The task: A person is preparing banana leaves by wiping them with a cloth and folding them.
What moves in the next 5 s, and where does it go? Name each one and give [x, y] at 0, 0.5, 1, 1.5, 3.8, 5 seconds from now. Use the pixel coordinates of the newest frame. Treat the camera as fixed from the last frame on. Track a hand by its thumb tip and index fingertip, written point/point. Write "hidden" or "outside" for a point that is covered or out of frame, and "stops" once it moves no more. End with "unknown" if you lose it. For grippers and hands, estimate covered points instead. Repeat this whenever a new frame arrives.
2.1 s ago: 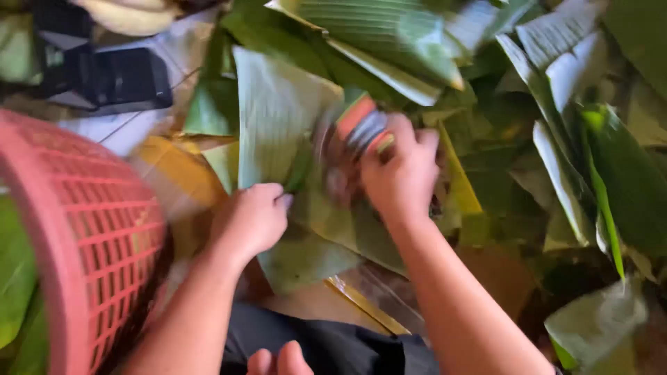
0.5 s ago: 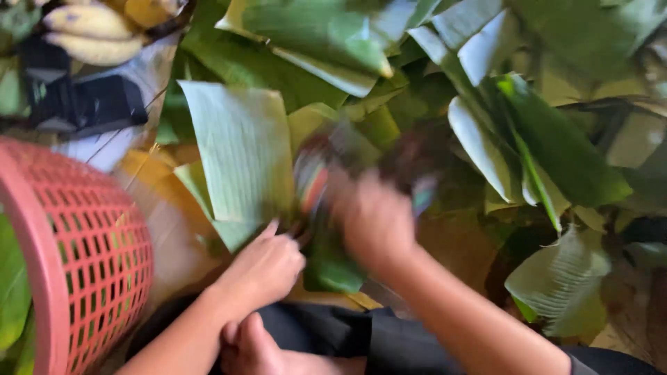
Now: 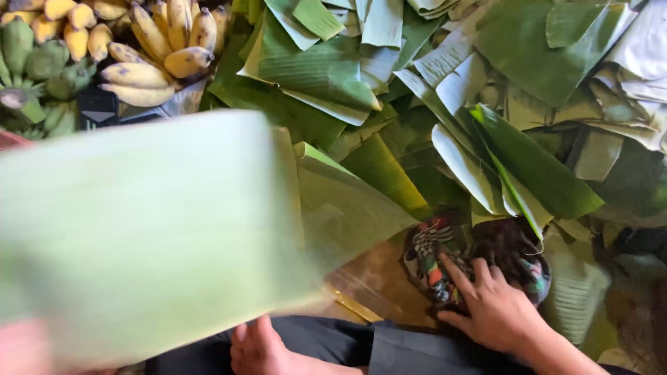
dark multicolored patterned cloth: [474, 260] [482, 265] [486, 266] [475, 194] [498, 275] [492, 275]
wide banana leaf piece: [146, 234] [49, 287] [49, 287] [49, 287] hidden hidden
small rectangular banana leaf piece: [288, 177] [288, 177] [283, 187] [307, 211] hidden [74, 279]
large square banana leaf piece: [331, 219] [331, 219] [331, 219] [331, 219] [331, 219] [321, 203]
left hand: [101, 333]/[126, 311] [194, 272]/[193, 260] [259, 237]/[241, 240] [279, 262]/[274, 269] unknown
right hand: [447, 315]/[446, 251] [451, 318]/[453, 254] [469, 306]/[450, 254] [484, 220]/[503, 187] [448, 306]/[471, 253] [446, 301]/[469, 253]

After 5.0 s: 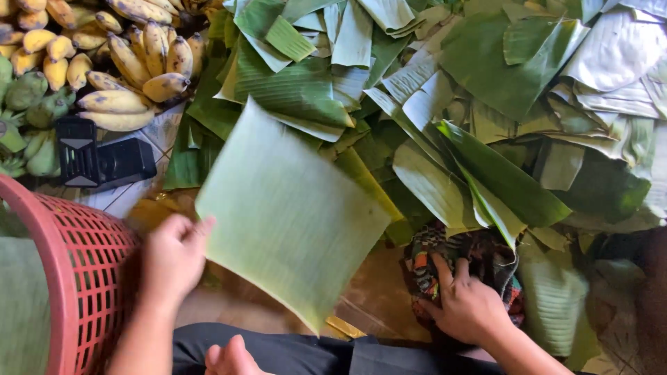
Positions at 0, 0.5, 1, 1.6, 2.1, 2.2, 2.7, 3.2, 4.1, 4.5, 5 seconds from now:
large square banana leaf piece: [290, 214] [302, 233] [281, 219] [246, 179] [237, 200] [215, 155] [271, 206] [298, 225] [297, 233] [308, 238] [323, 262]
left hand: [214, 230]/[202, 242] [221, 249]/[220, 257] [211, 250]/[208, 271] [186, 251]/[185, 261] [145, 291]/[160, 291] [132, 259]/[138, 269] [239, 260]/[239, 278] [235, 270]/[226, 291] [206, 230]/[208, 223] [227, 247]/[224, 237] [211, 250]/[218, 243]

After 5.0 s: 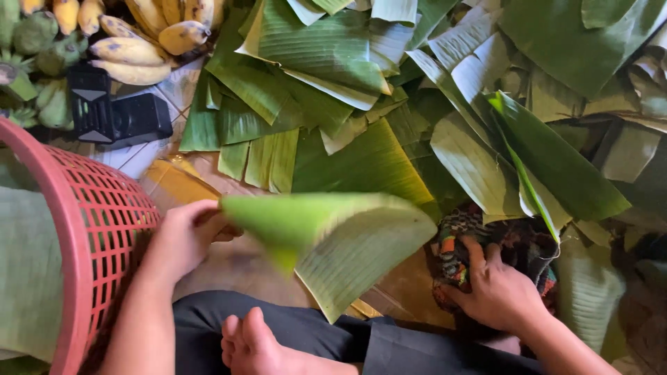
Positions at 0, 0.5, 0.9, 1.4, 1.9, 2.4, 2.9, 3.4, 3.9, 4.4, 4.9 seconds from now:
large square banana leaf piece: [344, 242] [354, 214] [352, 202] [351, 204] [352, 202] [350, 201] [350, 204] [353, 192] [357, 183] [363, 198] [358, 196]
left hand: [229, 220]/[236, 213] [264, 217]/[258, 210] [277, 207]/[258, 219] [269, 208]/[263, 227] [270, 206]/[261, 221] [265, 204]/[263, 222] [263, 201]/[261, 221] [260, 185]/[262, 210] [261, 187]/[272, 210] [274, 202]/[276, 214] [275, 201]/[267, 206]

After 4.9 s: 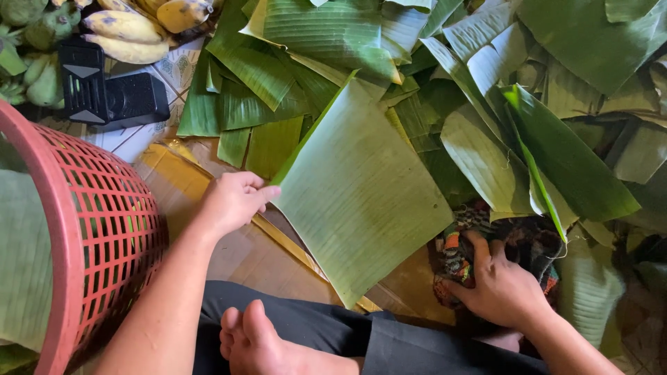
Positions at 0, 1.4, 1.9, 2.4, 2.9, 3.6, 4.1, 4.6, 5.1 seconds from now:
left hand: [274, 194]/[265, 199] [274, 195]/[264, 221] [274, 197]/[266, 227] [265, 188]/[266, 211] [283, 191]/[275, 206] [276, 191]/[274, 209] [291, 204]/[276, 204] [277, 196]/[266, 211] [285, 197]/[263, 216]

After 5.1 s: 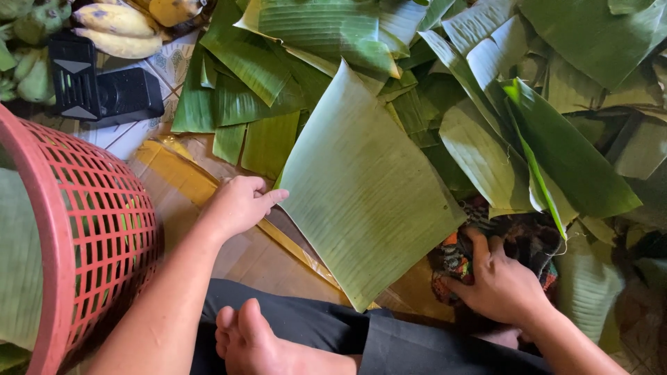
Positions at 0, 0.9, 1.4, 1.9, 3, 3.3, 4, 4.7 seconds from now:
left hand: [282, 193]/[260, 212] [270, 181]/[267, 204] [270, 184]/[268, 206] [270, 183]/[268, 206] [278, 195]/[269, 210] [279, 195]/[269, 210] [274, 191]/[266, 210] [280, 190]/[270, 215]
right hand: [450, 282]/[476, 229] [449, 283]/[478, 230] [451, 282]/[477, 229] [450, 281]/[478, 229] [450, 282]/[476, 228] [451, 280]/[478, 232] [458, 272]/[480, 249] [448, 270]/[479, 240]

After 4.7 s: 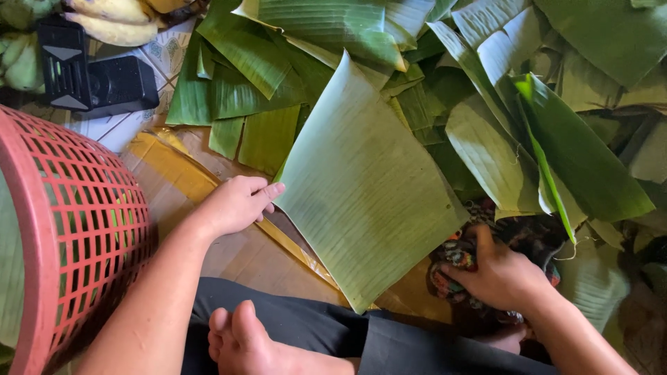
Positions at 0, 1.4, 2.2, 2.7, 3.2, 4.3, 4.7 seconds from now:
large square banana leaf piece: [367, 185] [364, 188] [365, 198] [363, 198] [364, 199] [373, 192] [371, 208]
left hand: [279, 188]/[267, 213] [275, 188]/[268, 210] [283, 196]/[271, 204] [273, 189]/[266, 202] [277, 204]/[263, 198] [286, 187]/[282, 186] [288, 196]/[274, 199]

